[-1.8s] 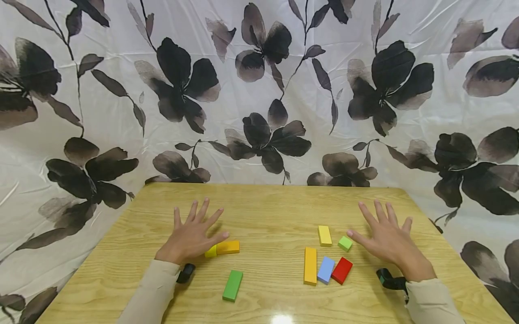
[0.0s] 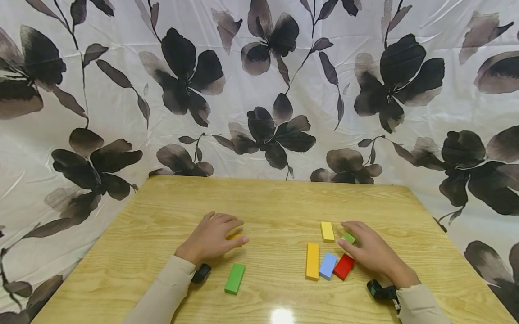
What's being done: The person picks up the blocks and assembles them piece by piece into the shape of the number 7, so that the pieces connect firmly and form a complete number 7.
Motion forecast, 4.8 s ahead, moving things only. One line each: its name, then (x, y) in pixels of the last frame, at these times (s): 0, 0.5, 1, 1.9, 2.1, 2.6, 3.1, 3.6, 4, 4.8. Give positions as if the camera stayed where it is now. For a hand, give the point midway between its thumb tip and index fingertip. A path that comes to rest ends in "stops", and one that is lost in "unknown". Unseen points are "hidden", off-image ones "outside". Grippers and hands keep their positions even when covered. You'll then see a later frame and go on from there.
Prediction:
left hand: (239, 230) (244, 234) (249, 234) (270, 234) (275, 233) (286, 235) (298, 237) (302, 243) (305, 245) (306, 251)

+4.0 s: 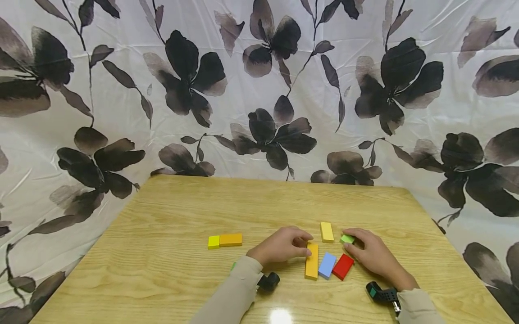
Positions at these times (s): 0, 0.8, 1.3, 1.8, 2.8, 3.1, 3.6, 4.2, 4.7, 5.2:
long orange block: (311, 262) (312, 261) (312, 261) (311, 261) (309, 258) (309, 256) (309, 254) (306, 254) (301, 250) (293, 248)
left hand: (305, 245) (306, 251) (305, 253) (304, 253) (304, 250) (304, 248) (305, 243) (303, 240) (299, 237) (292, 233)

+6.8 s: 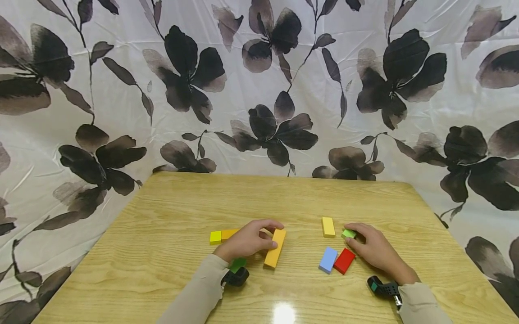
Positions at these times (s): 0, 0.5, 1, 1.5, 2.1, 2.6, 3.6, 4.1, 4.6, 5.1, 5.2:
long orange block: (275, 248) (273, 251) (271, 255) stops
left hand: (274, 235) (272, 237) (271, 240) (271, 242) (271, 243) (271, 243) (268, 242) (252, 228) (230, 220) (222, 221) (222, 222)
right hand: (336, 230) (335, 231) (335, 231) (335, 231) (336, 230) (335, 230) (336, 231) (337, 229) (345, 227) (349, 231) (348, 233)

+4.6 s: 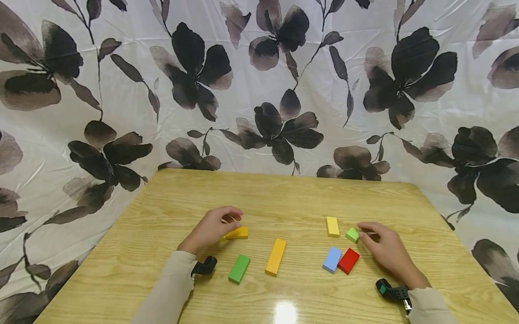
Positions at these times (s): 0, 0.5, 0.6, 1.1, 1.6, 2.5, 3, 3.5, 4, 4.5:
left hand: (235, 218) (227, 219) (227, 220) (226, 223) (226, 226) (223, 230) stops
right hand: (349, 227) (353, 231) (353, 232) (347, 239) (341, 245) (341, 250) (340, 251) (340, 252) (338, 253) (340, 257)

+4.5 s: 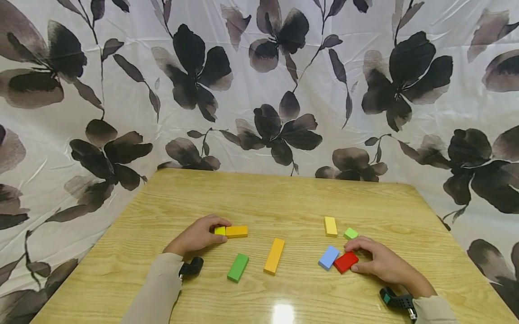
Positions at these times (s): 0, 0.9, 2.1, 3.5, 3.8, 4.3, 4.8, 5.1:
red block: (346, 262) (350, 261) (346, 243) (328, 215) (326, 215) (315, 214) (310, 214) (305, 216)
right hand: (338, 257) (343, 256) (339, 242) (320, 207) (319, 206) (309, 206) (302, 207) (297, 208)

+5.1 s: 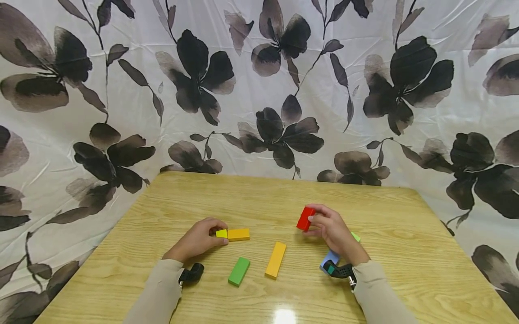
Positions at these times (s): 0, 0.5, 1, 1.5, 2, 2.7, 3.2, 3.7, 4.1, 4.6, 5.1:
red block: (307, 219) (302, 220) (300, 222) (297, 224) (294, 225) (292, 225) (291, 226) (288, 228) stops
right hand: (298, 211) (295, 213) (293, 215) (290, 216) (287, 217) (286, 217) (285, 218) (281, 220) (280, 222) stops

